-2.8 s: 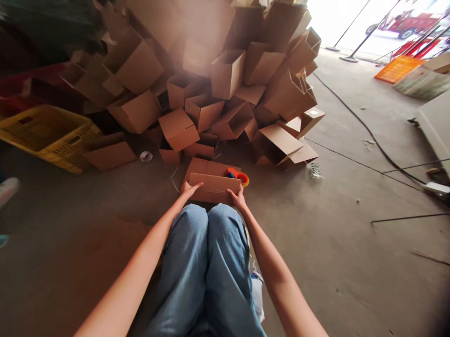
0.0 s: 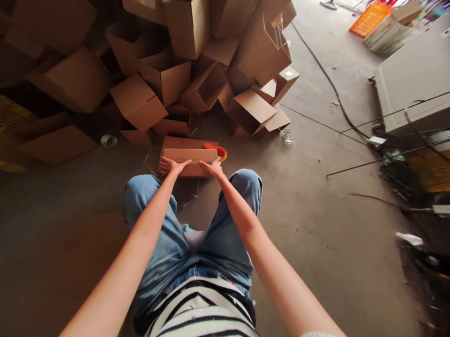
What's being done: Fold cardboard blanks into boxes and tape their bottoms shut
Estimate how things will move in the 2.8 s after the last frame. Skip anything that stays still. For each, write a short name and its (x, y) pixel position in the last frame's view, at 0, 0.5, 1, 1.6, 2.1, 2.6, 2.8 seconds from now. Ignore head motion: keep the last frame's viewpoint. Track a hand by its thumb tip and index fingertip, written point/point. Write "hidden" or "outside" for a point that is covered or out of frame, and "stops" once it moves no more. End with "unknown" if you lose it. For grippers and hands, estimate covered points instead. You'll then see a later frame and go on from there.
folded cardboard box: (190, 162) (189, 169) (189, 169) (189, 168) (191, 169) (191, 172) (193, 174)
left hand: (190, 162)/(161, 158) (189, 170)/(160, 166) (191, 191)/(184, 177) (189, 234)/(193, 230) (190, 158)/(165, 155) (191, 175)/(160, 164) (194, 175)/(162, 166)
right hand: (200, 162)/(217, 158) (199, 169)/(214, 164) (200, 170)/(214, 164) (200, 168)/(214, 164) (201, 171)/(214, 165) (201, 171)/(215, 167) (200, 174)/(217, 169)

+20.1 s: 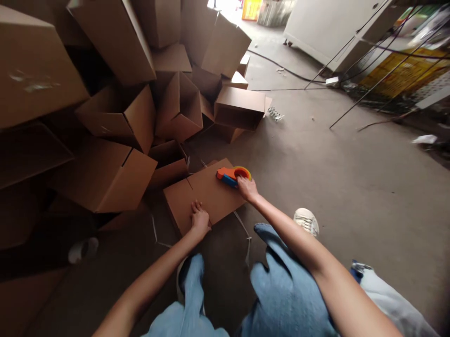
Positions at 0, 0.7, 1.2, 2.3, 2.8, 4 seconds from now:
orange and blue tape dispenser: (234, 176) (242, 203) (260, 175) hidden (252, 188) (252, 188)
flat cardboard blank: (205, 198) (207, 197) (210, 194) (189, 208) (198, 211) (176, 219)
left hand: (209, 231)/(202, 203) (204, 234)/(202, 205) (201, 219)/(199, 199) (176, 220)/(172, 233) (184, 224)/(188, 232) unknown
right hand: (237, 185)/(235, 177) (248, 213)/(241, 203) (262, 190)/(259, 179) unknown

